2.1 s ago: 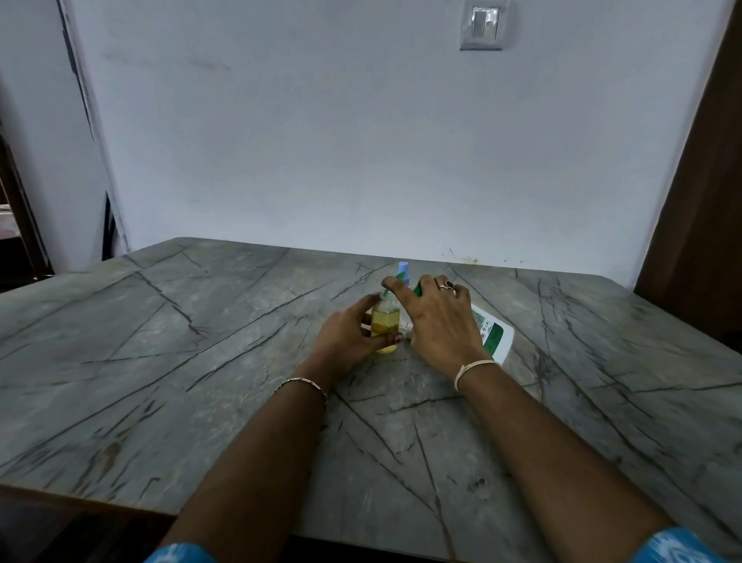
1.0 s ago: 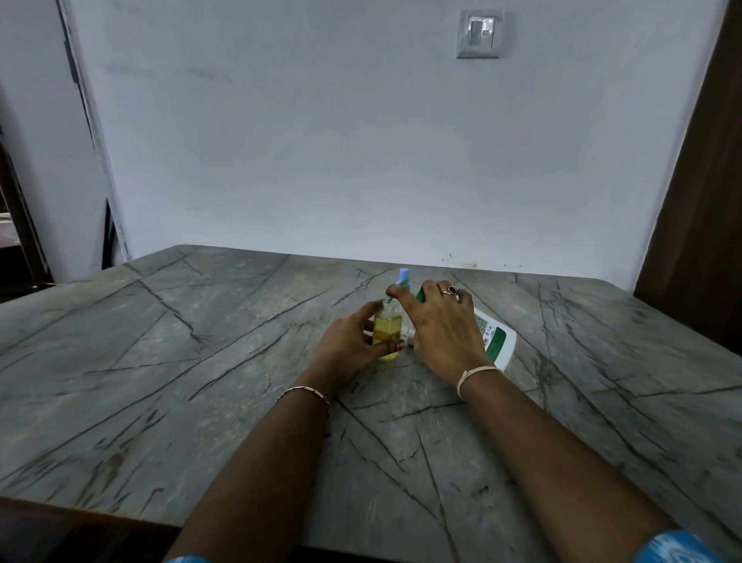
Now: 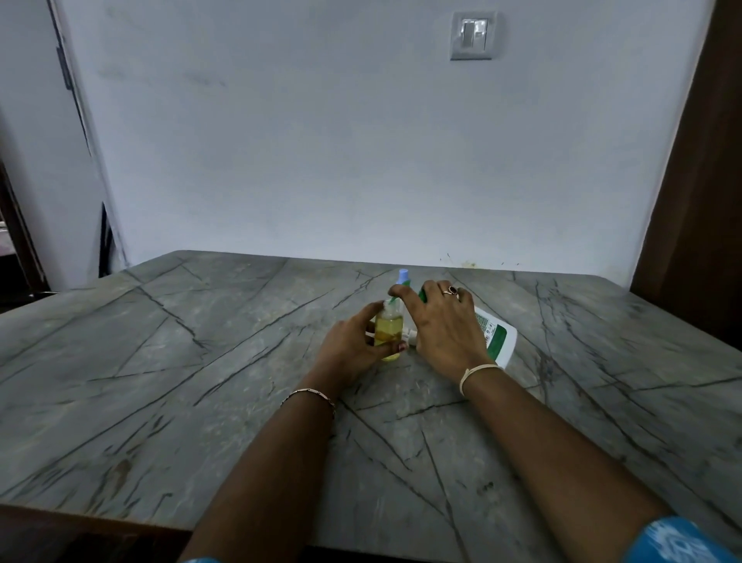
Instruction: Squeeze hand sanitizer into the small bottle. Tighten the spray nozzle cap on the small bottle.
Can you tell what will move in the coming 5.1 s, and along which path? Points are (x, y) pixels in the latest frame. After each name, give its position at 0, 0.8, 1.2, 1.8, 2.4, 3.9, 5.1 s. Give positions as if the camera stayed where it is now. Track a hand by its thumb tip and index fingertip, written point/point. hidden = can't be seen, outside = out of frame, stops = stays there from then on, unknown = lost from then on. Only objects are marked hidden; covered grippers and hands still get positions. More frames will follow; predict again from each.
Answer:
small clear bottle of yellow liquid: (388, 331) (389, 329) (388, 331) (389, 330) (389, 330) (368, 326) (398, 337)
white and green sanitizer pump bottle: (479, 327) (484, 325) (475, 306) (495, 312) (506, 315) stops
white spray nozzle cap with tube: (410, 341) (410, 341) (410, 341) (410, 341) (410, 341) (422, 332) (457, 256)
left hand: (407, 342)/(384, 296) (407, 347)/(385, 297) (406, 347)/(387, 297) (407, 346)/(387, 296) (407, 346)/(384, 297) (386, 339)/(358, 308) (407, 343)/(394, 316)
right hand: (416, 329)/(397, 283) (422, 326)/(405, 264) (453, 301)/(466, 262) (478, 286)/(497, 258) (489, 282)/(521, 261) (411, 331)/(418, 323) (447, 261)/(449, 253)

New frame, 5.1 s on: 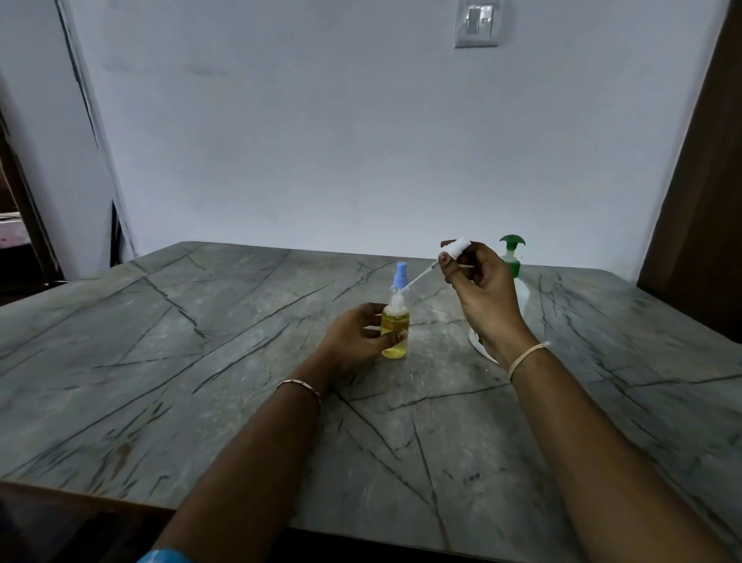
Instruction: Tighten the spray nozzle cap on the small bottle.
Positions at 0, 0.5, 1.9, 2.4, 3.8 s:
white spray nozzle cap with tube: (454, 250) (445, 250) (406, 292) stops
left hand: (402, 336)/(391, 308) (402, 342)/(396, 314) (412, 345)/(402, 318) stops
right hand: (442, 254)/(444, 247) (436, 255)/(434, 242) (405, 298)/(402, 285) (389, 304)/(414, 292) (408, 286)/(412, 279)

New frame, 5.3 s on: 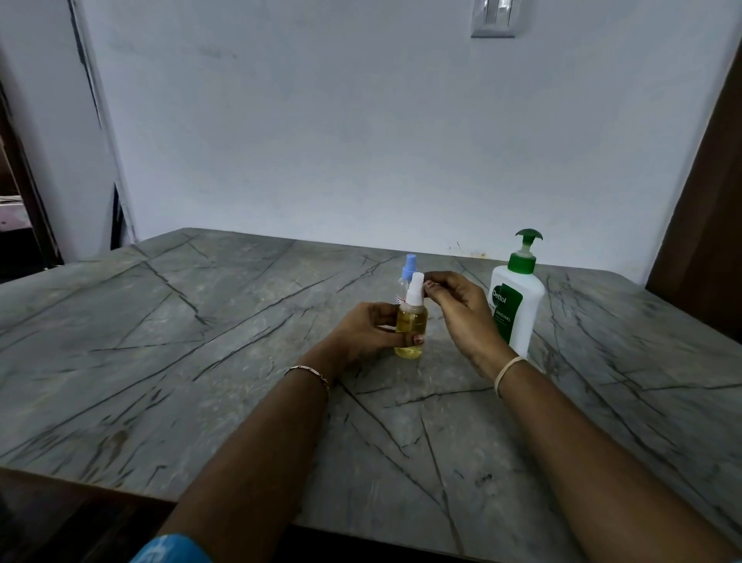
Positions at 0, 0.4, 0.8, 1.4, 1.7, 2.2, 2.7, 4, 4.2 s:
small clear bottle of yellow liquid: (410, 330) (410, 329) (410, 329) (411, 330) (410, 330) (411, 331) (409, 329) (342, 300) (342, 300)
white spray nozzle cap with tube: (415, 288) (415, 289) (415, 290) (415, 289) (415, 289) (415, 289) (414, 288) (344, 267) (343, 266)
left hand: (417, 339)/(415, 316) (417, 341)/(414, 317) (417, 342)/(417, 318) (418, 340)/(415, 314) (414, 342)/(414, 316) (415, 344)/(411, 312) (422, 340)/(411, 307) (363, 301)/(328, 285) (360, 303)/(328, 287)
right hand: (427, 283)/(418, 276) (410, 296)/(411, 276) (417, 290)/(404, 283) (412, 297)/(408, 280) (412, 298)/(407, 282) (410, 300)/(412, 278) (407, 299)/(413, 279) (415, 315)/(408, 294) (419, 314)/(411, 295)

